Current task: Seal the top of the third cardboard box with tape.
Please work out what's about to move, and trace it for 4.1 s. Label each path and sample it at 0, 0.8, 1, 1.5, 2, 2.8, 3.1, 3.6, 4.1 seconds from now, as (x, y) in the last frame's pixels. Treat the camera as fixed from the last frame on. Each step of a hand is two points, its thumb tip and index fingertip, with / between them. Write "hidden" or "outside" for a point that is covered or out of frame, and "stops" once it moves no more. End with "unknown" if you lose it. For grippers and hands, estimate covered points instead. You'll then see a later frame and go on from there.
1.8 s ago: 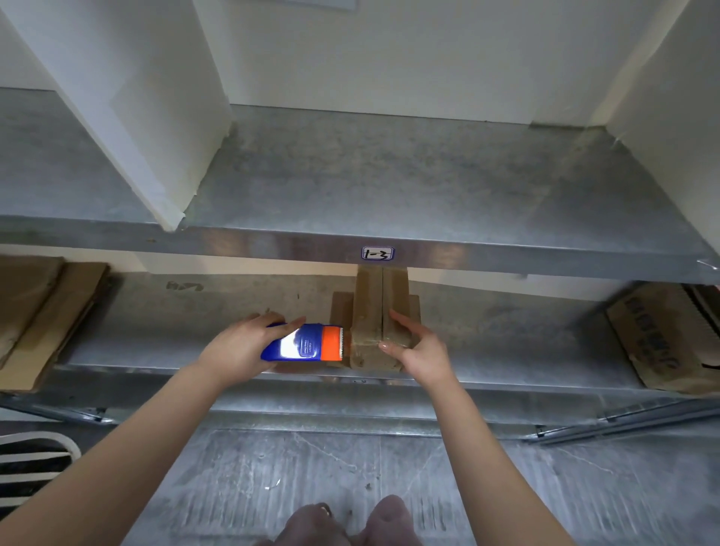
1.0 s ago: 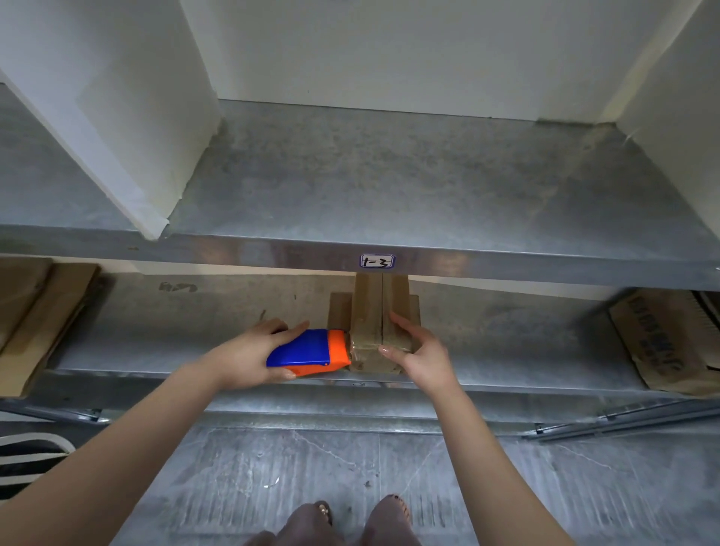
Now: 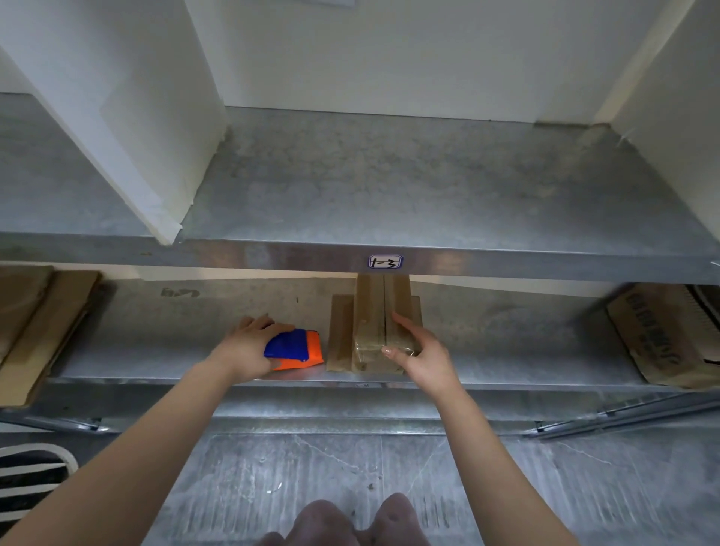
small brown cardboard box: (380, 322) (381, 320) (380, 321) (380, 323) (382, 322) (382, 341) (390, 339) (396, 319) (394, 326)
left hand: (282, 362)/(290, 328) (370, 366)/(381, 337) (370, 361)/(379, 337) (344, 355)/(374, 328) (374, 356)/(374, 325) (381, 355)/(364, 317) (395, 338)/(368, 299) (403, 362)/(378, 318) (390, 383)/(369, 341)
right hand: (384, 347)/(393, 314) (404, 360)/(401, 343) (403, 357)/(401, 342) (419, 362)/(405, 341) (403, 358)/(404, 341) (403, 350)/(418, 322) (416, 356)/(432, 311) (424, 368)/(442, 316) (403, 392)/(424, 354)

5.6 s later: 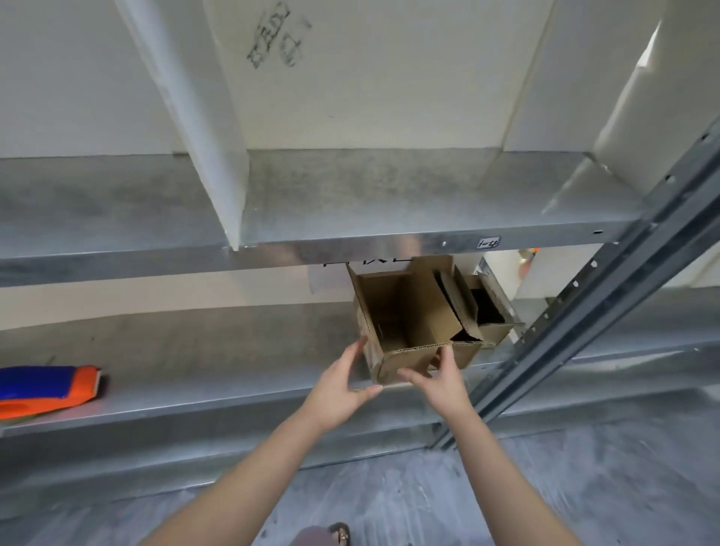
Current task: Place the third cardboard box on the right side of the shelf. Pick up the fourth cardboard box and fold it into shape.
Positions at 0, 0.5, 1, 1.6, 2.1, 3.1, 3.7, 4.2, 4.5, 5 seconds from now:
brown cardboard box with tape remnants: outside outside outside outside outside outside outside outside outside (26, 396)
left hand: (384, 387)/(366, 337) (381, 352)/(371, 336) (374, 370)/(365, 344) (177, 473)/(180, 423) outside outside outside outside outside outside
right hand: (395, 372)/(432, 344) (398, 356)/(425, 345) (399, 374)/(429, 356) (225, 450)/(237, 408) outside outside outside outside outside outside/(18, 387)

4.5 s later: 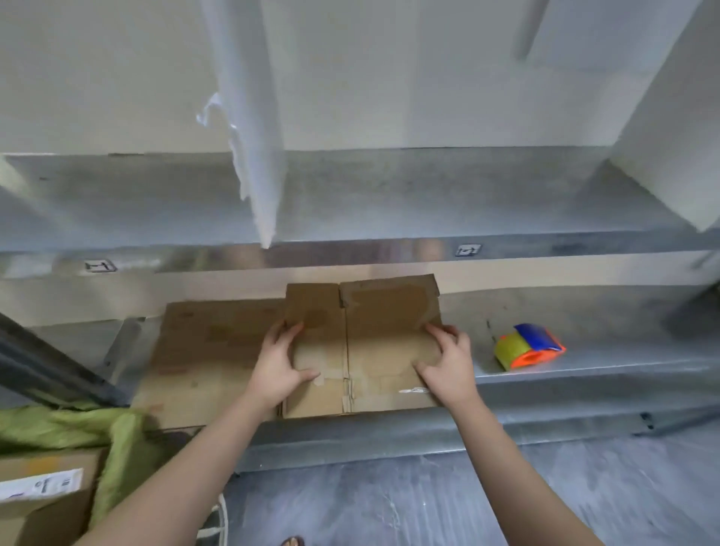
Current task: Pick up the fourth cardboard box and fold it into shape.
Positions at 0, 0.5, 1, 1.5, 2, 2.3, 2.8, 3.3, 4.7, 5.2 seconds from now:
brown cardboard box with tape remnants: (360, 346) (542, 349) (638, 328) (636, 314) (650, 311) (658, 321) (670, 318) (654, 317) (621, 332) (643, 333)
left hand: (319, 370)/(301, 322) (526, 370)/(497, 320) (638, 341)/(599, 290) (635, 308)/(605, 287) (643, 299)/(637, 278) (693, 309)/(648, 274) (712, 325)/(688, 299) (697, 307)/(662, 266) (658, 308)/(629, 291) (695, 306)/(663, 284)
right hand: (419, 366)/(425, 330) (628, 369)/(628, 335) outside (714, 309)/outside outside outside outside outside (702, 306)/(691, 290) outside/(712, 282)

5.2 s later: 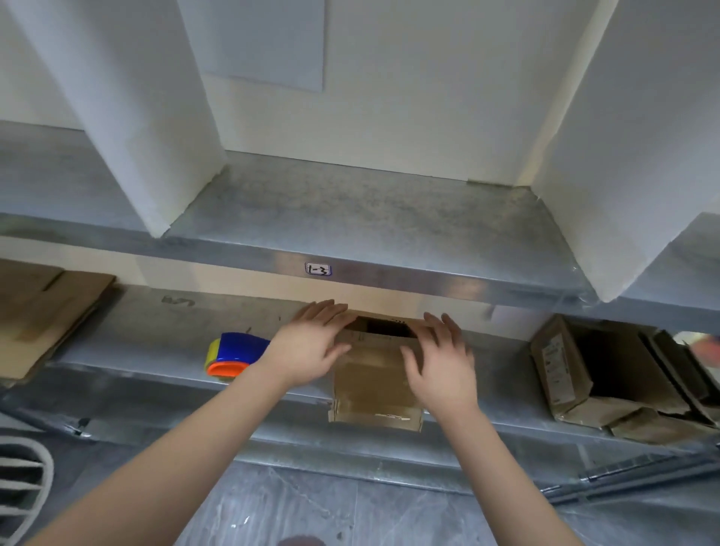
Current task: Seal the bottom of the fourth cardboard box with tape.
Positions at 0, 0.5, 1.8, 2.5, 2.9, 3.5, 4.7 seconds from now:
blue and orange tape dispenser: (238, 355) (238, 355) (219, 348) (211, 356) (204, 347) (227, 318) (317, 316)
brown cardboard box with tape remnants: (377, 371) (396, 372) (396, 372) (396, 372) (396, 372) (396, 372) (388, 368)
left hand: (350, 343)/(351, 316) (234, 371)/(243, 343) (208, 358)/(222, 331) (187, 360)/(218, 333) (174, 346)/(195, 320) (202, 337)/(222, 284) (300, 324)/(308, 276)
right hand: (407, 346)/(411, 325) (261, 366)/(265, 341) (287, 373)/(299, 363) (270, 357)/(278, 353) (252, 362)/(251, 347) (295, 328)/(302, 331) (439, 340)/(439, 338)

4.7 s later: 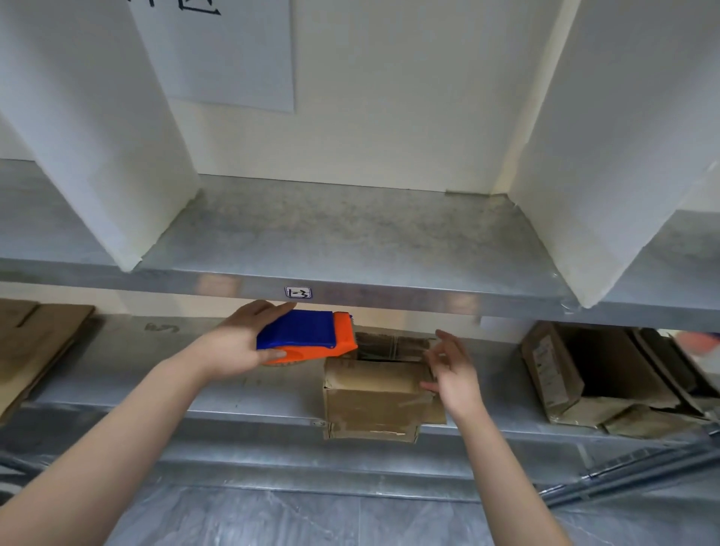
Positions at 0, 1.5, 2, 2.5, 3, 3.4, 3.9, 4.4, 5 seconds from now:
blue and orange tape dispenser: (304, 337) (286, 340) (286, 340) (288, 343) (289, 345) (285, 354) (249, 356) (268, 367) (284, 361)
left hand: (286, 346)/(292, 296) (276, 348)/(285, 302) (277, 349)/(284, 303) (275, 355)/(282, 307) (277, 359)/(282, 308) (272, 370)/(278, 321) (231, 376)/(247, 327) (254, 380)/(269, 333) (284, 375)/(287, 333)
right hand: (429, 352)/(429, 349) (441, 368)/(430, 368) (436, 355)/(433, 373) (438, 361)/(442, 360) (414, 367)/(431, 342) (404, 376)/(424, 339) (403, 375)/(419, 340) (401, 373)/(417, 338) (399, 371)/(417, 337)

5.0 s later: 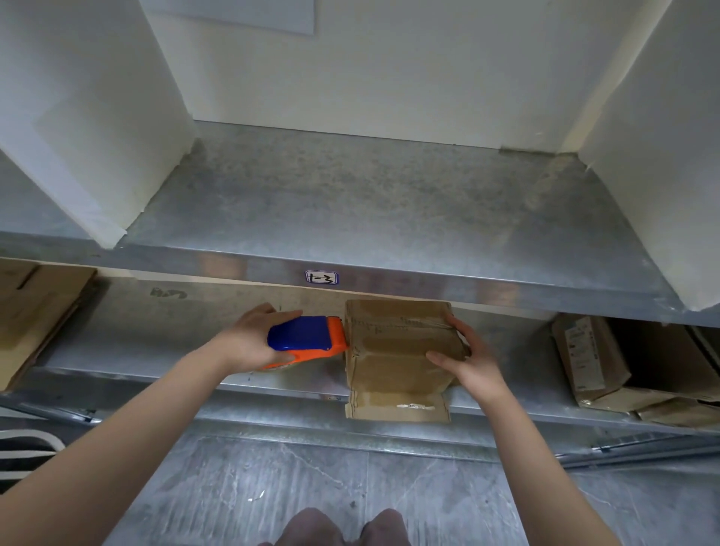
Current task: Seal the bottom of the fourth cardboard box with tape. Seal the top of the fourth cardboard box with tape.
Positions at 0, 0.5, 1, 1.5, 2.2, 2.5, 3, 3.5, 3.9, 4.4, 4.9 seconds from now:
blue and orange tape dispenser: (299, 340) (285, 356) (279, 350) (267, 349) stops
brown cardboard box with tape remnants: (399, 358) (398, 357) (398, 359) (383, 360) (380, 359) (383, 359) (396, 355) (397, 350) (389, 338) (384, 343) (383, 347)
left hand: (299, 353)/(302, 307) (288, 362)/(292, 322) (271, 362)/(283, 318) (386, 353)/(386, 320) (359, 342)/(339, 309) (365, 350)/(343, 307) (360, 364)/(363, 316) (372, 388)/(357, 354) (374, 373)/(369, 337) (319, 377)/(330, 341) (246, 377)/(255, 336)
right hand: (425, 353)/(444, 316) (425, 352)/(445, 316) (422, 353)/(444, 317) (404, 351)/(422, 313) (407, 348)/(422, 322) (408, 352)/(429, 318) (428, 334)/(443, 312) (385, 391)/(420, 335) (382, 375)/(407, 326) (389, 378)/(391, 342) (278, 377)/(290, 343)

